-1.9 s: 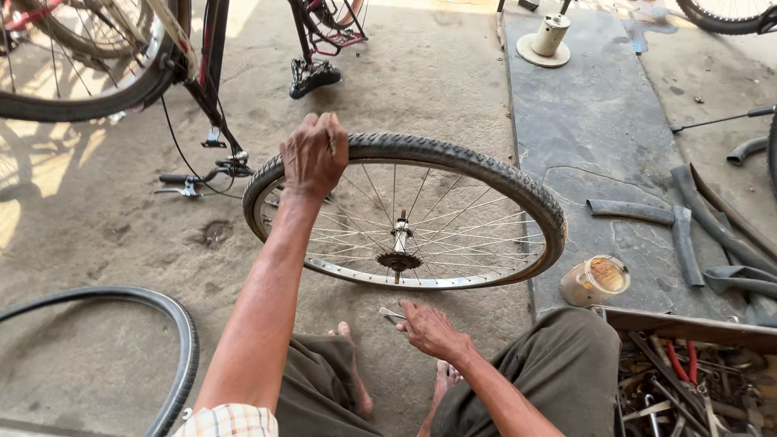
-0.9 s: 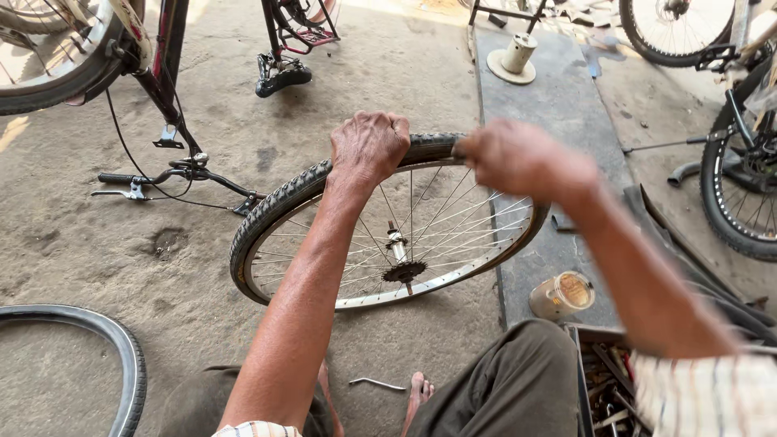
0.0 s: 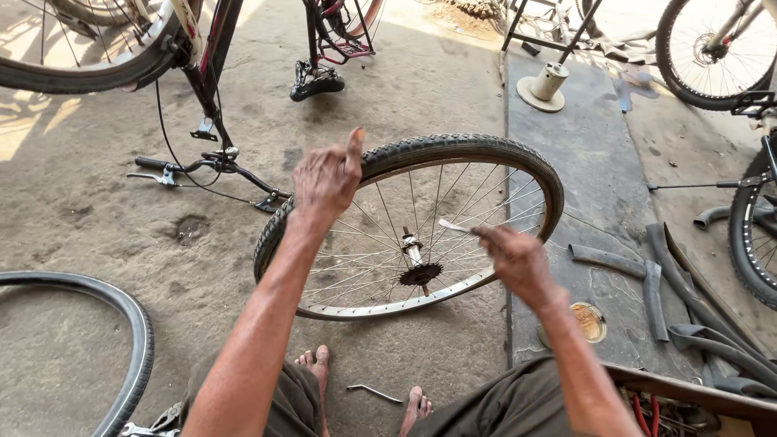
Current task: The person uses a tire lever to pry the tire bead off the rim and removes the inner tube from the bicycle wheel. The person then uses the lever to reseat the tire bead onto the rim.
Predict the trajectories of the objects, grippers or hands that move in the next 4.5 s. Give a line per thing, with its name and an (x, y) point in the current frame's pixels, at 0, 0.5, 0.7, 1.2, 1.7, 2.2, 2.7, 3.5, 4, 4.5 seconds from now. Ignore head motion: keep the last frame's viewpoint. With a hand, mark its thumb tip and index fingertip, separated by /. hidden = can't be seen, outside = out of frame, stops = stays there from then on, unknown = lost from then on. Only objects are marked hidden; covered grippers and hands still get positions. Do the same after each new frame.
bicycle wheel with knobby black tire: (410, 237) (410, 243) (410, 239) (417, 225) (422, 223) (428, 215) (425, 205) (414, 219) (432, 222) (436, 222)
metal tire lever: (471, 231) (414, 164) (432, 177) (462, 199) (399, 194) (394, 198) (389, 201) (402, 330) (416, 364) (532, 289)
left hand: (360, 131)/(350, 171) (373, 145)/(371, 176) (373, 137)/(372, 163) (362, 155)/(359, 184) (398, 158)/(394, 159) (391, 162)/(395, 167) (389, 153)/(388, 155) (381, 183)/(368, 160) (404, 193)/(395, 179) (393, 209)/(387, 182)
right hand: (482, 239)/(475, 237) (435, 147)/(448, 169) (435, 180)/(441, 186) (457, 205)/(453, 188) (416, 185)/(422, 183) (379, 199)/(385, 186) (403, 201)/(406, 209) (406, 334)/(402, 315) (416, 373)/(418, 340) (519, 284)/(511, 289)

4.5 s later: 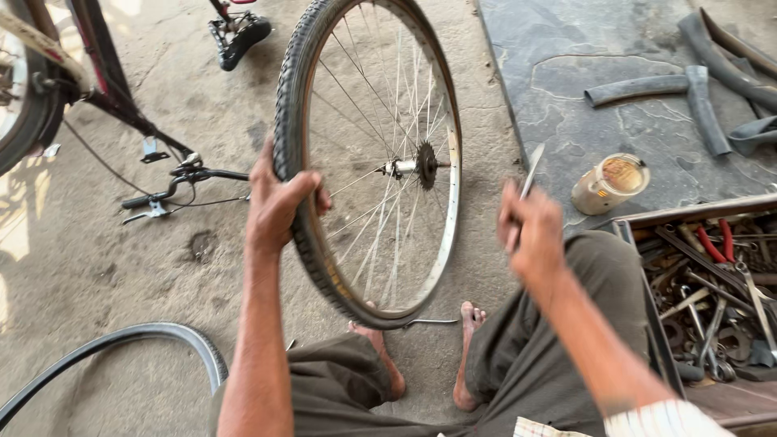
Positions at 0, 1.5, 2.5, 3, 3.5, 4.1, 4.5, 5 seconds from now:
bicycle wheel with knobby black tire: (376, 164) (316, 195) (332, 217) (338, 212) (319, 219) (310, 234) (287, 239) (275, 246)
metal tire lever: (527, 188) (371, 183) (407, 77) (373, 144) (475, 115) (432, 96) (376, 145) (431, 151)
left hand: (314, 175)/(298, 142) (189, 114)/(206, 144) (215, 131)/(236, 171) (203, 149)/(217, 161) (294, 72)/(284, 114) (256, 123)/(249, 162) (231, 137)/(221, 144) (205, 122)/(206, 164)
right hand: (509, 188)/(502, 197) (360, 188)/(353, 179) (430, 59)/(424, 69) (379, 169)/(370, 133) (472, 139)/(459, 134) (443, 83)/(428, 89) (376, 155)/(367, 115) (460, 166)/(431, 152)

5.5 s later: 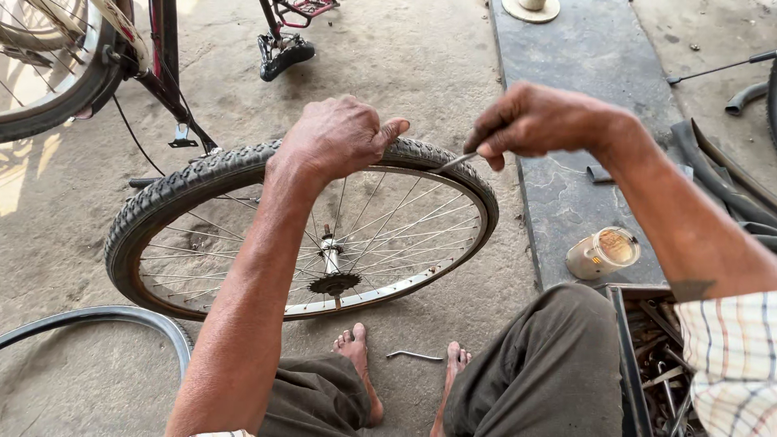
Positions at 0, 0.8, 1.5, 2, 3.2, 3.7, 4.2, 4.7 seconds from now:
bicycle wheel with knobby black tire: (316, 243) (301, 241) (304, 247) (285, 238) (297, 249) (387, 228) (370, 221) (375, 222)
metal tire lever: (467, 157) (400, 162) (367, 196) (463, 202) (422, 227) (365, 190) (456, 215) (484, 118)
left hand: (406, 123)/(354, 159) (301, 115)/(268, 158) (312, 112)/(294, 148) (256, 109)/(240, 146) (274, 142)/(258, 178) (240, 157)/(247, 173) (348, 97)/(326, 144) (354, 107)/(340, 163)
right hand: (487, 147)/(474, 154) (407, 169)/(396, 175) (354, 204)/(360, 192) (475, 208)/(462, 206) (405, 221)/(399, 218) (371, 190)/(360, 170) (453, 220)/(440, 206) (502, 112)/(489, 115)

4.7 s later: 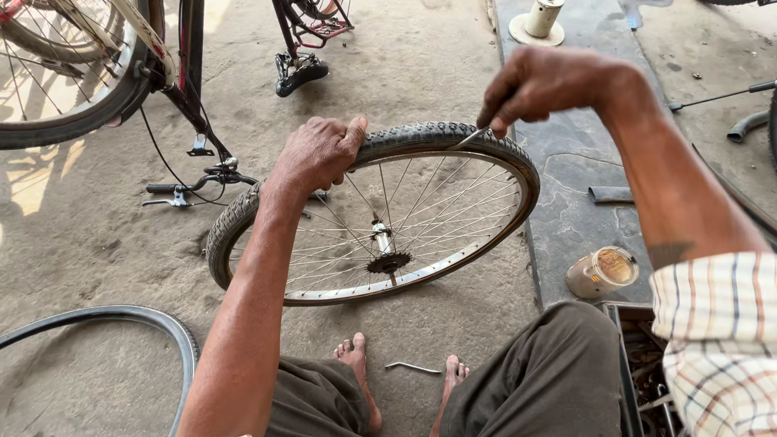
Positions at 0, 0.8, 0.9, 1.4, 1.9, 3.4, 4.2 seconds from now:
bicycle wheel with knobby black tire: (376, 226) (369, 227) (360, 232) (318, 229) (323, 232) (292, 242) (273, 271)
metal tire lever: (478, 132) (417, 185) (380, 217) (424, 146) (407, 141) (346, 247) (413, 190)
left hand: (361, 119)/(346, 170) (328, 148)/(319, 167) (296, 159)/(289, 163) (366, 105)/(331, 146) (367, 111)/(343, 153) (290, 102)/(272, 140) (313, 165)/(268, 204)
right hand: (495, 127)/(483, 130) (400, 202)/(412, 172) (397, 227)/(380, 206) (441, 154)/(429, 148) (426, 133)/(417, 140) (359, 252)/(342, 226) (431, 180)/(428, 185)

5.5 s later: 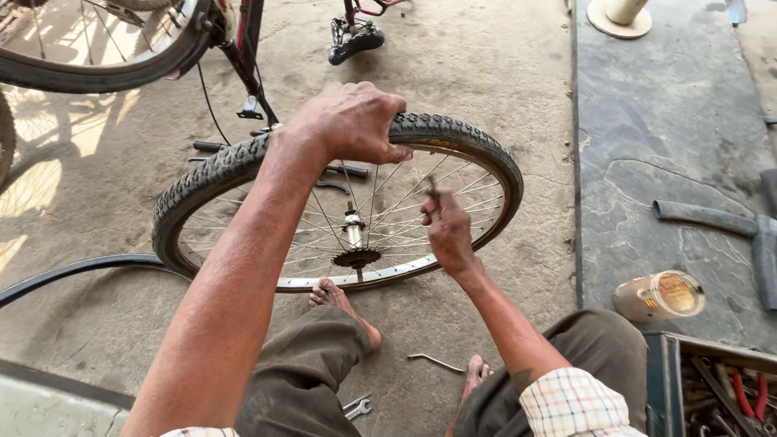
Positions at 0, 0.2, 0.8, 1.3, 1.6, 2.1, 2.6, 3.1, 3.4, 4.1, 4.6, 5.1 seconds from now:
bicycle wheel with knobby black tire: (345, 216) (351, 219) (348, 243) (359, 267) (358, 275) (375, 253) (365, 233) (351, 211) (341, 214) (334, 233) (339, 243) (333, 256)
metal tire lever: (435, 200) (443, 230) (495, 197) (499, 220) (535, 273) (571, 277) (450, 216) (424, 176) (458, 208) (479, 158) (495, 178) (526, 233)
left hand: (410, 162)/(381, 135) (421, 164)/(397, 141) (419, 198)/(401, 182) (446, 246)/(435, 230) (468, 286)/(450, 262) (508, 269)/(488, 238) (483, 146)/(440, 159) (416, 94)/(392, 137) (377, 86)/(358, 130) (389, 122)/(364, 166) (412, 147)/(381, 187) (436, 193)/(394, 228)
right hand: (431, 200)/(427, 197) (444, 242)/(437, 223) (507, 202)/(490, 191) (524, 201)/(525, 208) (563, 266)/(563, 268) (590, 288)/(580, 287) (432, 221)/(471, 191) (404, 191)/(437, 155) (469, 224)/(453, 197) (505, 153)/(488, 149) (526, 172)/(519, 175) (575, 243)/(556, 243)

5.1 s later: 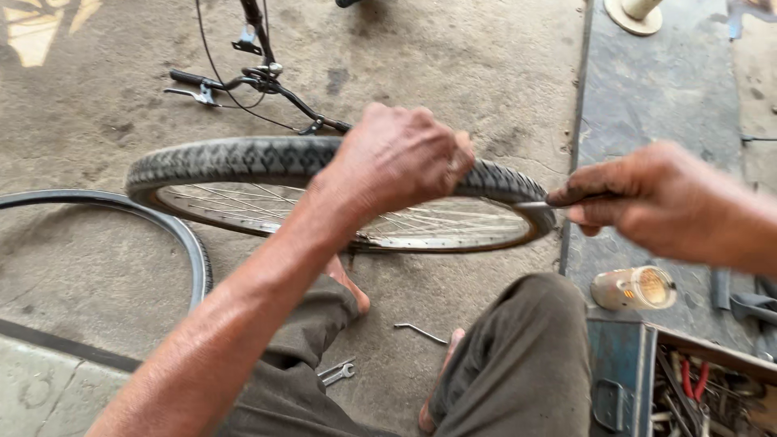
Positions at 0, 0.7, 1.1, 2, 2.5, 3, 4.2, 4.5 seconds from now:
bicycle wheel with knobby black tire: (346, 204) (352, 214) (344, 211) (349, 172) (366, 154) (383, 159) (525, 178) (519, 174)
metal tire lever: (552, 203) (575, 233) (577, 252) (415, 206) (435, 294) (435, 294) hidden hidden
left hand: (470, 147)/(417, 181) (489, 188)/(449, 210) (490, 206)/(473, 211) (428, 80)/(386, 105) (427, 99)/(403, 63) (409, 85)/(417, 67) (464, 164)/(466, 185) (462, 153)/(462, 185)
right hand: (596, 219)/(574, 217) (598, 240)/(586, 232) (620, 271)/(604, 264) (411, 218)/(406, 214) (491, 193)/(479, 196) (524, 50)/(501, 85) (501, 200)/(492, 177) (488, 196)/(477, 179)

